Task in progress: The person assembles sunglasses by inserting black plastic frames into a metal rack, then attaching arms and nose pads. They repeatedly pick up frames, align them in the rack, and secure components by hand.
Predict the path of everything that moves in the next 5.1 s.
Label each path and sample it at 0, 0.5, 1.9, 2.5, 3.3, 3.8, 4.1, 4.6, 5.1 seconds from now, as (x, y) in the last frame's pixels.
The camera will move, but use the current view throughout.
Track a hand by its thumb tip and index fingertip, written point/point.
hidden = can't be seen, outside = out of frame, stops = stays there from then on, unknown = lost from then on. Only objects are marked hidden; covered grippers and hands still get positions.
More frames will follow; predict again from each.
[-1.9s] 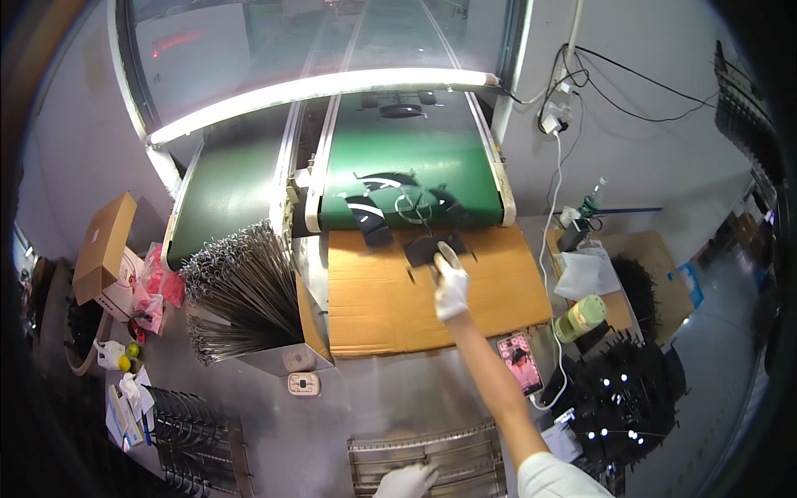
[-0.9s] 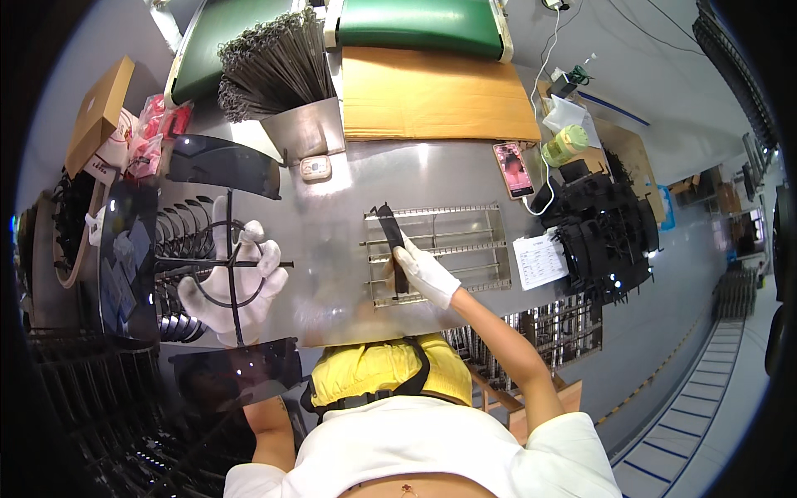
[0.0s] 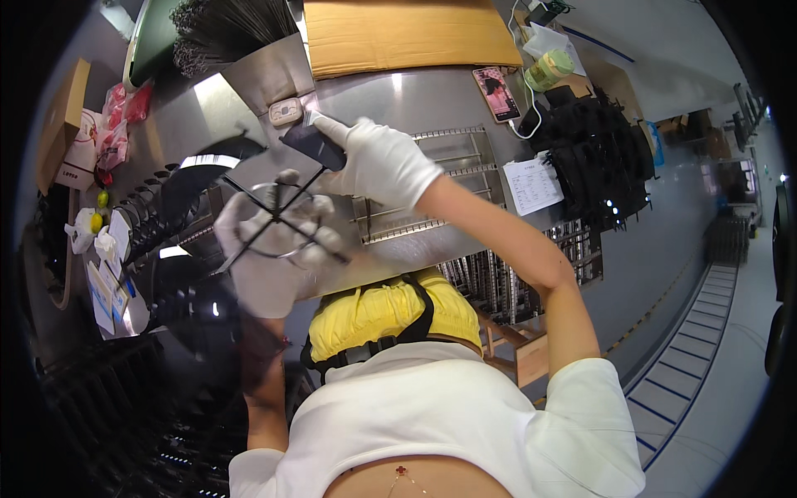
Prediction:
black cross-and-ring plastic sprue: (276, 215) (223, 249) (116, 281) (202, 276) (556, 108) hidden hidden hidden hidden
dark curved lens: (314, 144) (370, 181) (365, 193) stops
dark curved lens: (199, 177) (227, 189) hidden (371, 192) stops
dark curved lens: (199, 311) (158, 269) (209, 328) (388, 162) hidden hidden hidden hidden (378, 190)
black cross-and-ring plastic sprue: hidden hidden hidden hidden hidden (626, 158) (577, 128) (362, 153) (241, 194)
dark curved lens: hidden hidden hidden hidden hidden hidden hidden (386, 132) (387, 178)
dark curved lens: hidden hidden hidden hidden hidden hidden hidden (312, 67) (266, 126)
dark curved lens: hidden hidden hidden hidden hidden hidden hidden (307, 174) (149, 190)
dark curved lens: hidden hidden hidden hidden hidden hidden hidden (419, 275) (228, 307)
left hand: (242, 209)/(280, 179) (196, 225)/(260, 197) (110, 290)/(105, 242) (174, 294)/(177, 245) (386, 232)/(355, 155) (374, 197)/(370, 161) (433, 160)/(423, 124) (387, 165)/(352, 121) (216, 199)/(235, 149)
right hand: (334, 179)/(332, 133) (370, 187)/(375, 166) (358, 196)/(374, 170) (392, 199)/(394, 175) (565, 107)/(541, 117) (633, 155)/(629, 158) (596, 135)/(581, 129) (394, 177)/(386, 139) (380, 198)/(388, 179)

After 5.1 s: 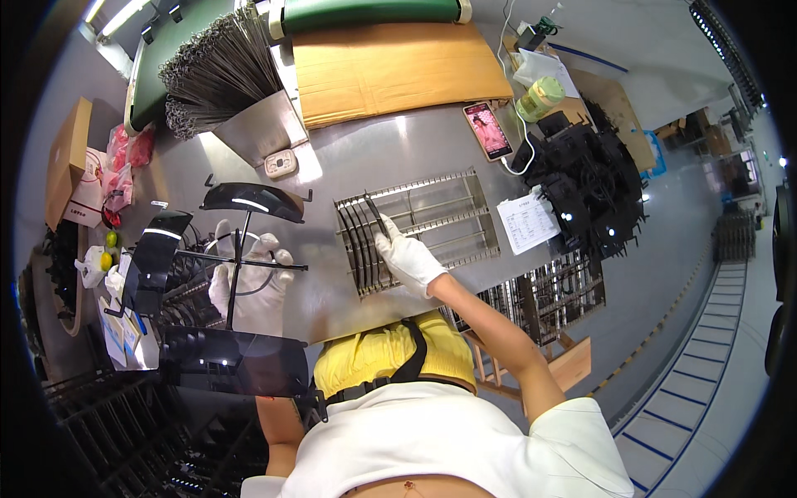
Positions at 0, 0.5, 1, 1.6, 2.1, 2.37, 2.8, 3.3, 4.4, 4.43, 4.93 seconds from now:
black cross-and-ring plastic sprue: (238, 261) (277, 273) (254, 287) (197, 294) (142, 300) (319, 238) (236, 258) (280, 229) hidden hidden hidden
dark curved lens: (254, 200) (329, 221) (383, 225) (389, 240) hidden hidden hidden hidden hidden hidden hidden
dark curved lens: (154, 259) (192, 305) (248, 229) (402, 201) hidden hidden hidden hidden hidden hidden hidden
dark curved lens: (233, 362) (198, 341) (171, 335) (172, 365) (252, 304) (341, 212) (396, 222) hidden hidden hidden hidden
black cross-and-ring plastic sprue: hidden hidden hidden hidden hidden hidden hidden hidden (592, 176) (592, 175) (508, 179)
left hand: (215, 268)/(229, 217) (251, 265)/(288, 239) (216, 269)/(293, 253) (189, 307)/(222, 253) (162, 292)/(156, 254) (322, 260)/(352, 234) (205, 267)/(207, 251) (259, 235)/(254, 232) (390, 232)/(397, 202) (388, 231)/(395, 202) (473, 226)/(441, 147)
right hand: (374, 249)/(381, 229) (365, 237)/(341, 208) (383, 249)/(393, 231) (403, 221)/(398, 187) (360, 239)/(379, 205) (364, 242)/(346, 213) (404, 254)/(404, 240) (386, 244)/(398, 212) (598, 172)/(598, 172) (599, 173)/(599, 173) (539, 185)/(535, 169)

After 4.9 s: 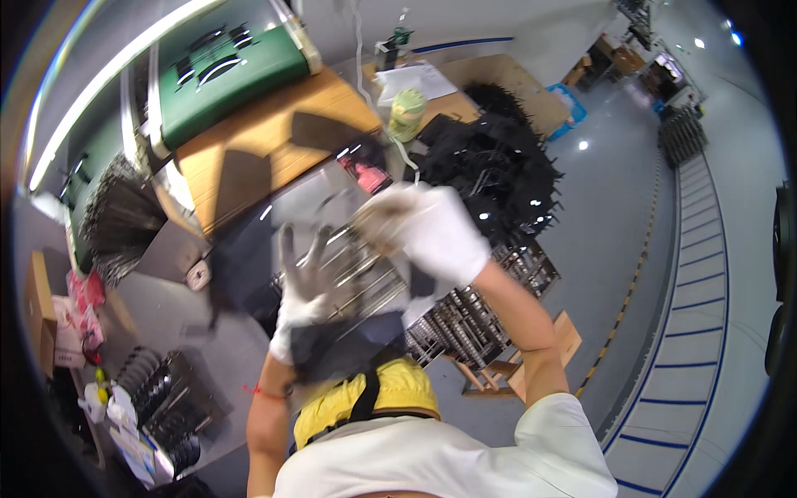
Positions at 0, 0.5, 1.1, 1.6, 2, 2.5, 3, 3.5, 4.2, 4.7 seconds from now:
black cross-and-ring plastic sprue: (342, 237) (240, 309) (206, 345) (170, 376) (189, 377) (190, 411) (149, 377) (197, 377) (342, 250) hidden
dark curved lens: hidden (265, 269) (310, 308) (310, 308) (310, 308) hidden hidden hidden hidden hidden
dark curved lens: hidden (185, 253) (214, 286) (297, 243) (317, 291) hidden hidden hidden hidden hidden
dark curved lens: hidden (169, 324) (137, 341) (152, 329) (167, 318) (281, 255) (321, 294) hidden hidden hidden
dark curved lens: hidden (295, 381) (208, 431) (145, 447) (143, 417) (162, 439) (172, 471) (319, 260) hidden hidden
left hand: (325, 293)/(289, 227) (249, 302)/(214, 275) (183, 354)/(192, 309) (166, 369)/(171, 336) (163, 373)/(201, 332) (180, 393)/(201, 375) (134, 387)/(141, 345) (193, 378)/(174, 352) (298, 310)/(244, 276) (287, 311)/(244, 273)
right hand: (377, 228)/(369, 213) (295, 290)/(284, 260) (290, 316)/(289, 277) (317, 270)/(299, 251) (323, 315)/(321, 290) (302, 288)/(286, 271) (315, 307)/(323, 279) (332, 289)/(324, 269) (373, 222)/(363, 227) (481, 159)/(482, 162)

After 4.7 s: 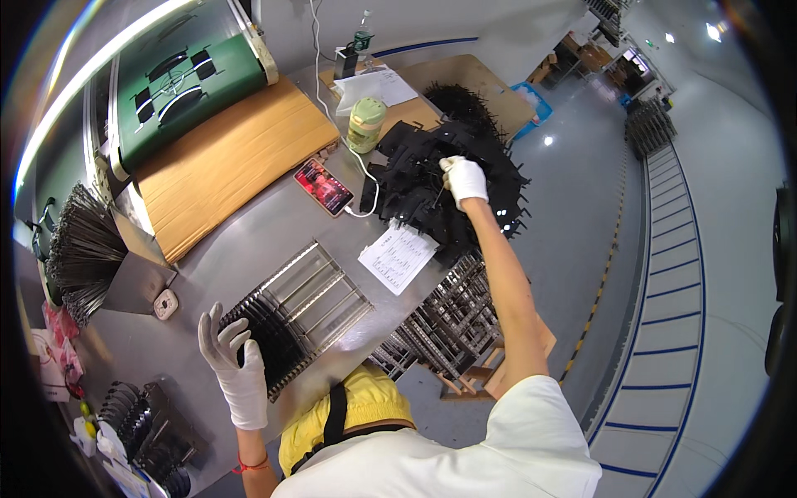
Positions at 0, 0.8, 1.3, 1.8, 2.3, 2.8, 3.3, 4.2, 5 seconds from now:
black cross-and-ring plastic sprue: (442, 181) (219, 312) (205, 320) (167, 370) (200, 365) (176, 414) (177, 455) (176, 366) hidden
dark curved lens: hidden hidden (235, 282) (293, 298) hidden hidden hidden hidden hidden
dark curved lens: hidden hidden hidden (162, 307) (220, 322) (292, 296) hidden hidden hidden
dark curved lens: hidden hidden hidden (106, 381) (148, 351) (166, 353) (252, 278) hidden hidden
dark curved lens: hidden hidden hidden (200, 460) (143, 424) (137, 461) (146, 459) (248, 326) (311, 285)
left hand: (250, 344)/(202, 310) (240, 305)/(191, 276) (213, 303)/(190, 293) (145, 361)/(151, 320) (175, 350)/(194, 351) (163, 387)/(190, 400) (165, 428)/(177, 445) (166, 351)/(165, 351) (381, 204)/(355, 140)
right hand: (440, 165)/(441, 168) (292, 276)/(289, 231) (263, 331)/(242, 288) (303, 327)/(301, 298) (257, 309)/(228, 297) (310, 321)/(313, 305) (296, 305)/(272, 294) (293, 328)/(255, 308) (320, 295)/(317, 275)

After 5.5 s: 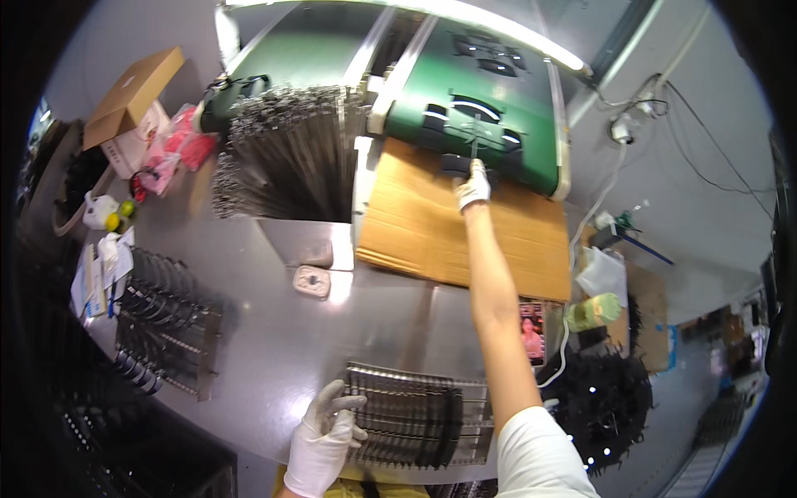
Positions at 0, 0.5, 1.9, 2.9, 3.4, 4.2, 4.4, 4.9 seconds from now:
black cross-and-ring plastic sprue: (474, 136) (402, 357) (449, 459) outside (221, 469) (302, 470) outside (529, 363)
dark curved lens: hidden hidden (356, 368) (468, 431) (503, 395) hidden hidden hidden
dark curved lens: hidden hidden (302, 489) (339, 445) (169, 468) (426, 475) (448, 414) (477, 402)
left hand: (351, 411)/(342, 379) (421, 342)/(436, 297) (394, 411)/(436, 395) (403, 451)/(449, 471) (231, 458)/(290, 459) (340, 467)/(302, 431) (457, 476)/(451, 488) (492, 364)/(464, 290)
right hand: (479, 162)/(477, 161) (498, 370)/(503, 329) (458, 412)/(489, 367) (461, 453)/(494, 412) (489, 420)/(496, 399) (463, 446)/(482, 407) (452, 458)/(455, 426) (465, 438)/(469, 435)

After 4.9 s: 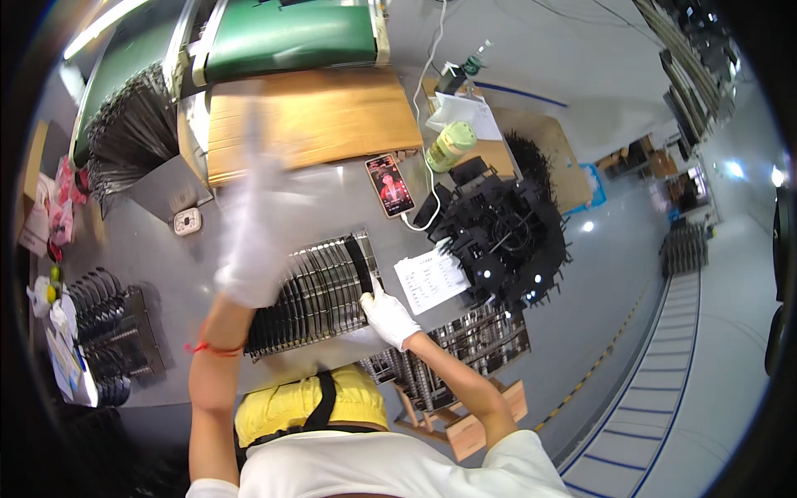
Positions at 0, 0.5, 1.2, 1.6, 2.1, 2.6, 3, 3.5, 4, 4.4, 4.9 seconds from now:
black sprue with visor lens: hidden (80, 200) (93, 185) hidden hidden hidden hidden hidden hidden hidden hidden
tinted visor lens: hidden hidden hidden (35, 229) (29, 269) hidden hidden hidden hidden hidden hidden
left hand: (258, 193)/(236, 152) (107, 245)/(106, 237) (86, 204)/(89, 206) unknown
right hand: (366, 306)/(370, 302) (368, 287)/(384, 272) (410, 280)/(422, 277) (410, 265)/(404, 275) (389, 270)/(393, 256) (387, 275)/(387, 253) (387, 274)/(401, 252) unknown

